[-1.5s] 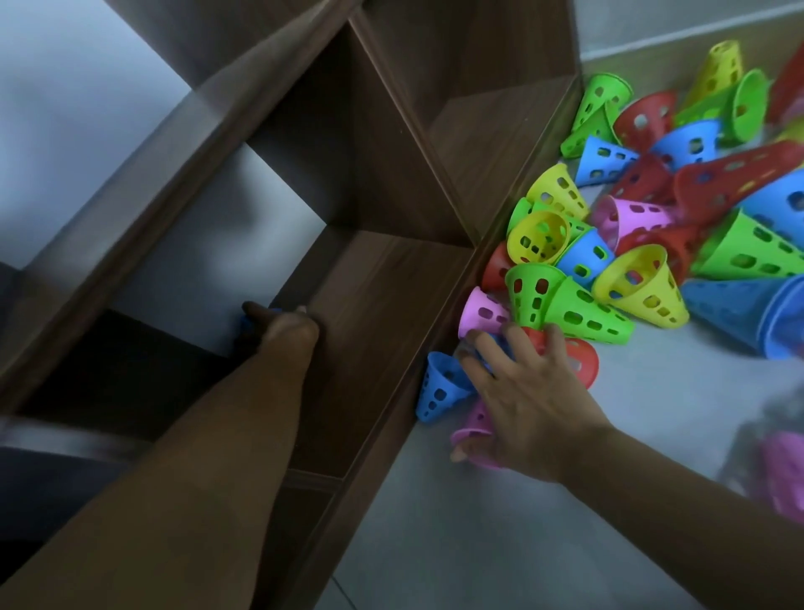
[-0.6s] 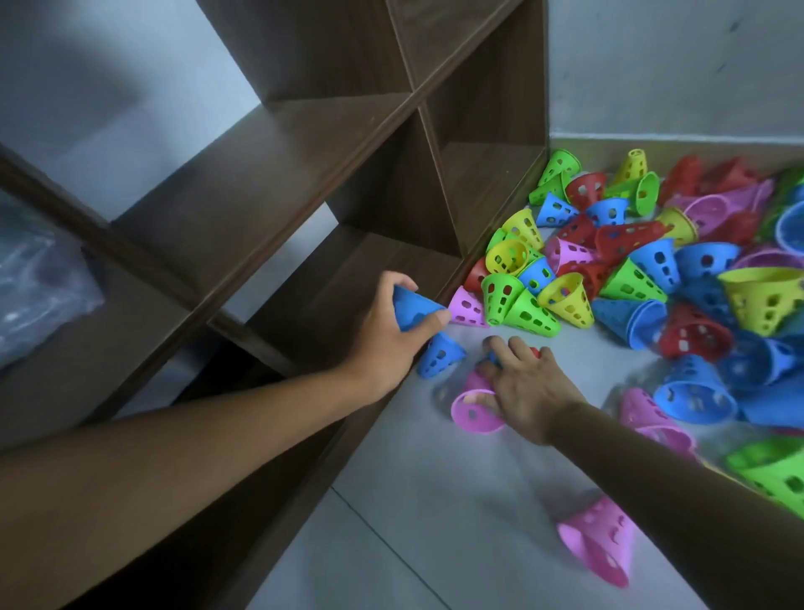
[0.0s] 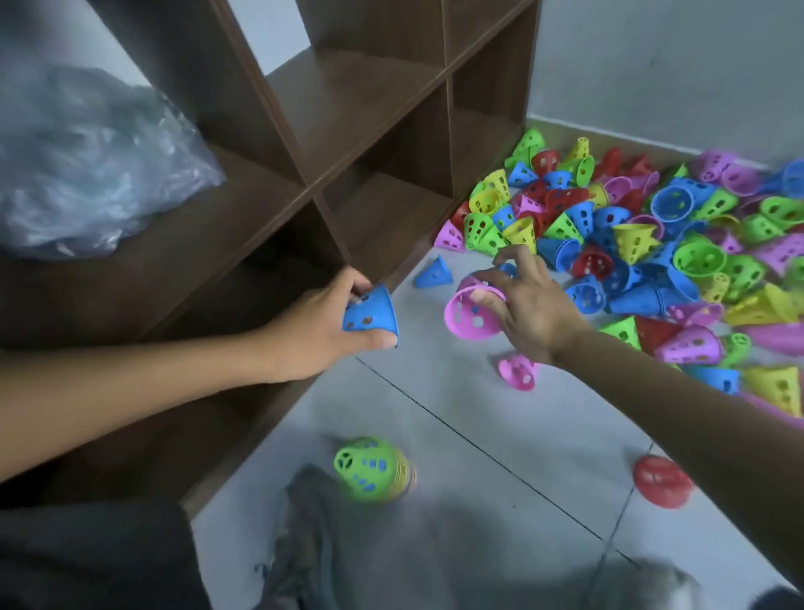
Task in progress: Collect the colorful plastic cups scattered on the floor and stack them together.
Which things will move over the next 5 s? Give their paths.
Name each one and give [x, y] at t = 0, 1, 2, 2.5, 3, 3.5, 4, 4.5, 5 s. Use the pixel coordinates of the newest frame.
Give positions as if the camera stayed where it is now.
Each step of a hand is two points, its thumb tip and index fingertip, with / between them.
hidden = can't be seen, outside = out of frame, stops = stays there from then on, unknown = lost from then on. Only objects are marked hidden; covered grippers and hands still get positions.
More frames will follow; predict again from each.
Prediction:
stack of colorful cups: [377, 470] [377, 470] [406, 464] [543, 452] [558, 441] stops
blue plastic cup: [372, 314] [372, 470] [389, 439] [560, 425] [586, 424] stops
pink plastic cup: [474, 311] [550, 460] [636, 523] [789, 446] [803, 440] [776, 403] [724, 354] [701, 321] [610, 384]
blue plastic cup: [506, 270] [504, 470] [596, 504] [726, 465] [742, 458] [701, 439] [639, 488] outside [760, 422]
red plastic cup: hidden [564, 524] [650, 581] [745, 520] [768, 518] [754, 511] [740, 542] outside [784, 518]
left hand: [395, 342]/[372, 296] [377, 500]/[380, 450] [416, 467]/[403, 428] [594, 473]/[564, 411] [578, 461]/[584, 404] [684, 496]/[701, 303] [778, 518]/[770, 313] [730, 397]/[675, 307] [604, 416]/[603, 354]
right hand: [472, 289]/[474, 280] [567, 436]/[548, 462] [658, 500]/[627, 513] outside/[796, 436] outside outside/[771, 399] outside/[683, 349] outside outside

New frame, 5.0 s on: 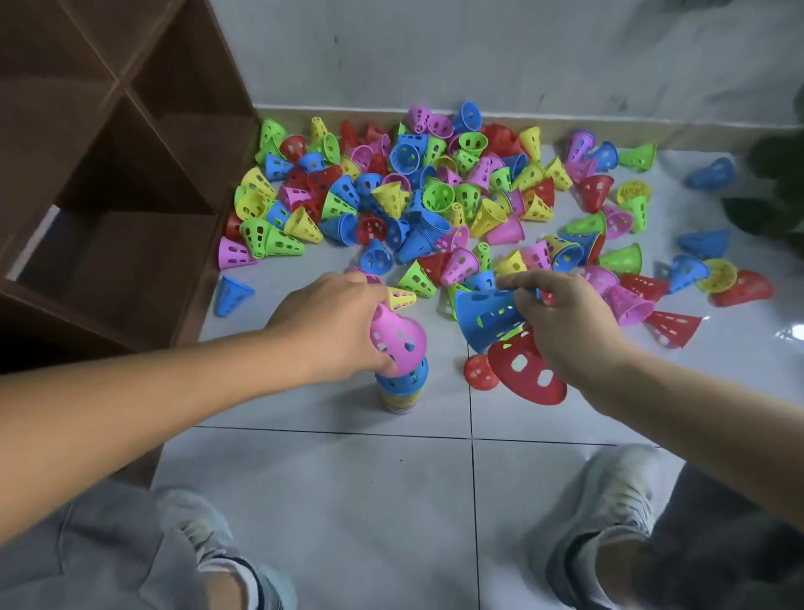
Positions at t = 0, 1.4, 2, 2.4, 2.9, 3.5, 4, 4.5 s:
blue plastic cup: [487, 317] [398, 356] [394, 372] hidden hidden hidden hidden hidden
red plastic cup: [528, 366] [455, 290] [409, 333] [402, 363] stops
pink plastic cup: [356, 343] [356, 343] [356, 343] [356, 343] [356, 343] [356, 343] [354, 347] [344, 364]
green plastic cup: [498, 335] [498, 335] [498, 335] [498, 335] [498, 335] [498, 335] [493, 319] [496, 320]
left hand: [402, 367]/[383, 318] [412, 360]/[411, 287] [419, 362]/[413, 308] [401, 356]/[397, 313] [350, 325]/[337, 321] [365, 322]/[351, 316] [363, 326]/[337, 323] [352, 350]/[344, 353]
right hand: [529, 286]/[500, 281] [445, 254]/[442, 205] [442, 258]/[440, 254] [472, 309]/[467, 312] [504, 323]/[508, 306] [479, 324]/[500, 285] [484, 339]/[493, 298] [499, 341]/[498, 298]

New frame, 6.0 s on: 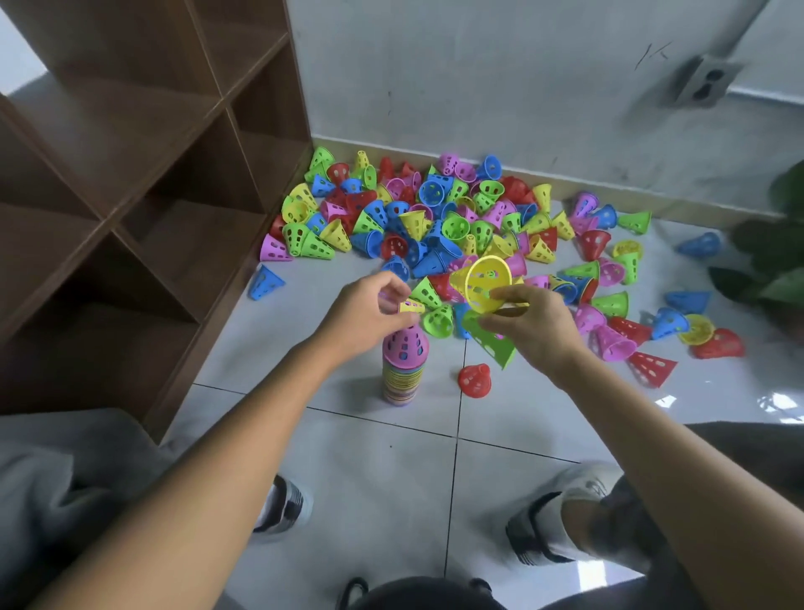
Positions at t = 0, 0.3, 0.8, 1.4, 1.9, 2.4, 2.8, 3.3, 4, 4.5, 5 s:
yellow plastic cup: [482, 283] [453, 289] [401, 270] [409, 330] [408, 329] hidden hidden hidden hidden hidden hidden
green plastic cup: [491, 337] [474, 341] [481, 330] [474, 315] [442, 299] [407, 342] stops
nested yellow and pink cups: [412, 307] [412, 307] [412, 307] [412, 307] [412, 307] [412, 307] [412, 307] [412, 307] [408, 305] [376, 301] [383, 274]
blue plastic cup: [461, 319] [461, 319] [461, 319] [461, 319] [461, 319] [461, 319] [461, 319] [461, 319] [466, 307] [454, 320] [440, 290]
red plastic cup: [475, 380] [475, 380] [475, 380] [475, 380] [475, 380] [475, 380] [475, 380] [475, 380] [468, 360] [465, 356] [454, 321]
left hand: [419, 318]/[409, 297] [445, 321]/[443, 262] [414, 298]/[399, 266] [421, 343]/[419, 304] [427, 274]/[426, 265] [423, 335]/[418, 314] [403, 293]/[398, 291] [397, 310]/[394, 305] [404, 315]/[398, 294] [368, 316]/[366, 293] [368, 298]/[374, 266]
right hand: [481, 320]/[491, 297] [462, 329]/[469, 295] [469, 317]/[484, 269] [469, 296]/[485, 261] [472, 283]/[471, 265] [488, 335]/[488, 328] [468, 365]/[482, 343] [467, 376]/[477, 339] [464, 349]/[471, 309] [464, 342]/[467, 333] [452, 311]/[453, 301]

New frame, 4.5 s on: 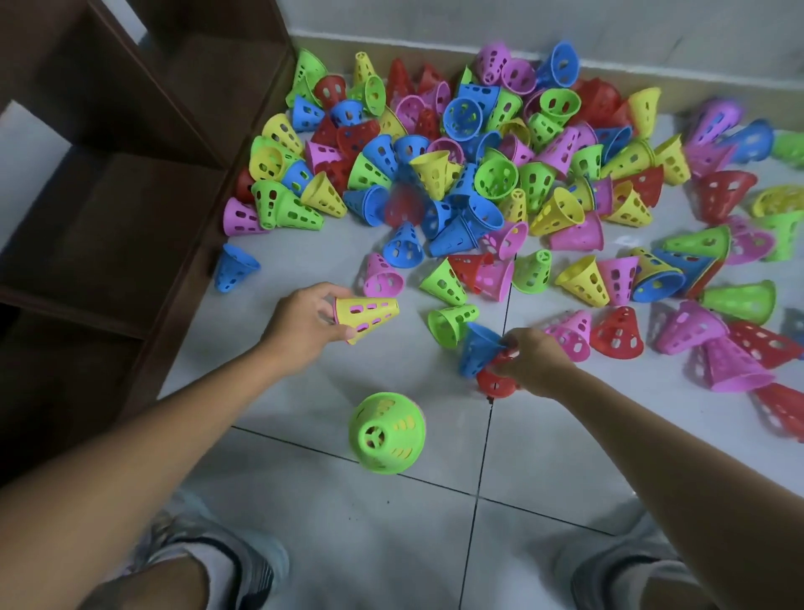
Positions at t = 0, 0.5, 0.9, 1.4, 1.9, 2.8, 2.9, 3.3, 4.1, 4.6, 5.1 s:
nested yellow and pink cups: [364, 316] [345, 321] [331, 442] [381, 450] [353, 517] [353, 517] [353, 517] hidden hidden hidden hidden
blue plastic cup: [479, 348] [452, 325] [452, 344] [514, 437] [448, 396] [328, 431] [343, 461] [358, 474] hidden hidden hidden
red plastic cup: [498, 379] [479, 349] [486, 369] [571, 440] [528, 416] [508, 397] [503, 398] [478, 398] [383, 438] stops
left hand: [353, 339]/[350, 303] [318, 365]/[335, 297] [280, 499]/[335, 379] [361, 482]/[370, 404] [467, 477]/[454, 362] [319, 440]/[339, 370] [328, 452]/[349, 380] [323, 438]/[344, 360] [270, 417]/[307, 354] [411, 353]/[429, 321] [588, 300]/[586, 284]
right hand: [495, 369]/[501, 349] [474, 346]/[479, 323] [479, 369]/[486, 339] [566, 466]/[563, 422] [509, 447]/[505, 386] [503, 431]/[495, 317] [495, 436]/[487, 321] [470, 438]/[453, 329] [363, 486]/[343, 362] [590, 354]/[605, 310] [686, 315]/[706, 278]

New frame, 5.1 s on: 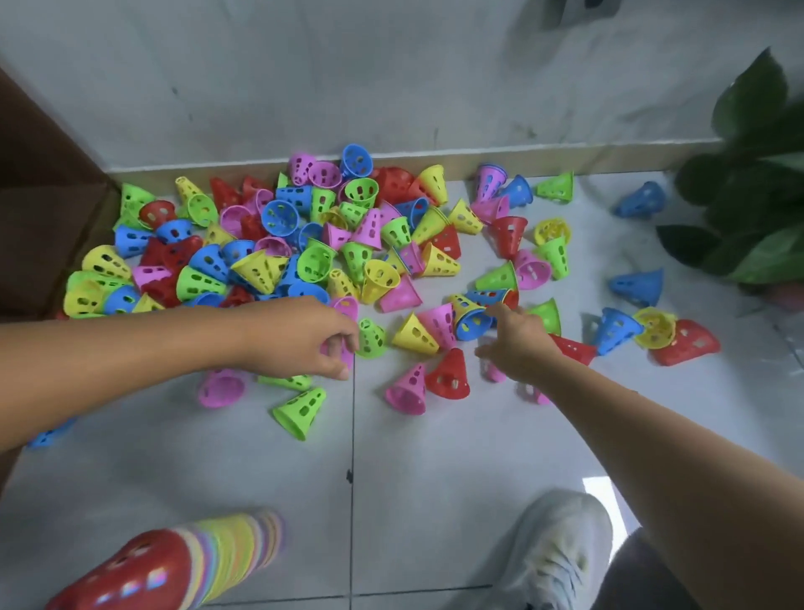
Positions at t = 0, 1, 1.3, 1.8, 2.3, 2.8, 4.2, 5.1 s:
yellow plastic cup: [415, 336] [412, 334] [393, 325] [229, 403] [9, 588] outside outside outside
nested yellow and blue cups: [470, 318] [467, 311] [454, 287] [311, 311] [171, 404] [106, 463] outside outside
nested blue and red cups: [495, 301] [477, 291] [460, 268] [351, 308] [302, 345] [226, 403] [139, 603] [176, 500]
left hand: [353, 370]/[358, 352] [410, 329]/[412, 310] [390, 317]/[402, 297] [224, 386]/[243, 353] outside/[42, 506] outside/[29, 564] outside outside/[31, 562]
right hand: [477, 349]/[488, 312] [474, 305]/[475, 303] [461, 281]/[466, 283] [313, 299]/[321, 301] [174, 381]/[190, 376] [109, 432]/[138, 416] outside [85, 548]/[32, 589]

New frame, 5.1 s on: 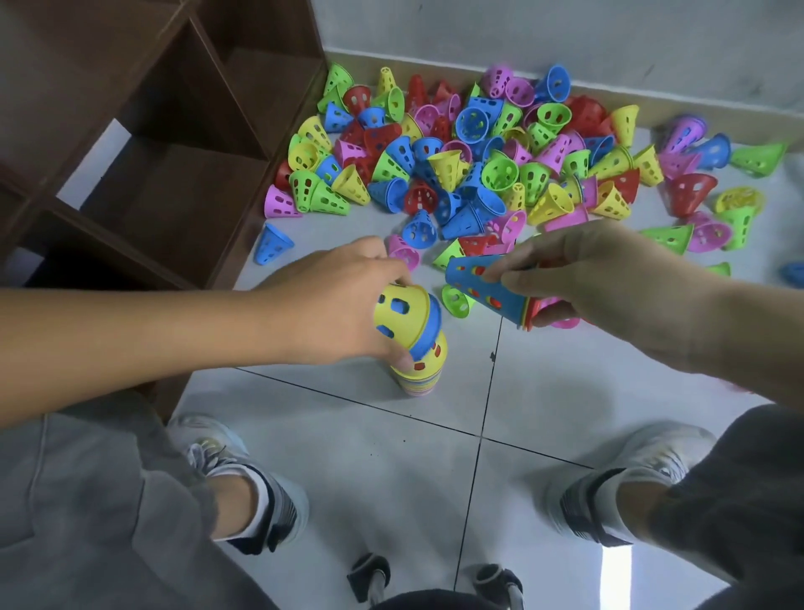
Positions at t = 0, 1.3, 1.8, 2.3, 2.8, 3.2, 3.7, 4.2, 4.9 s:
nested yellow and blue cups: [408, 319] [414, 360] hidden hidden hidden hidden hidden hidden hidden
nested blue and red cups: [492, 288] [422, 314] [417, 345] [408, 344] stops
nested blue cups: [472, 213] [472, 213] [472, 213] [472, 213] [472, 213] [472, 213] [476, 215] [453, 211] [439, 203]
pink plastic cup: [506, 226] [506, 226] [506, 226] [506, 226] [506, 226] [506, 226] [506, 226] [506, 226] [528, 206]
left hand: [422, 371]/[411, 293] [437, 349]/[443, 292] [415, 347]/[433, 292] [417, 250]/[413, 240] [447, 232]/[447, 217] [476, 232]/[491, 187] [472, 233]/[470, 211] [457, 225]/[448, 207] [439, 219]/[429, 197]
right hand: [505, 276]/[489, 284] [493, 291]/[489, 271] [504, 319]/[495, 305] [538, 254]/[533, 241] [511, 252]/[527, 201] [489, 253]/[512, 200] [475, 237]/[510, 218] [478, 234]/[494, 237] [510, 234]/[516, 218]

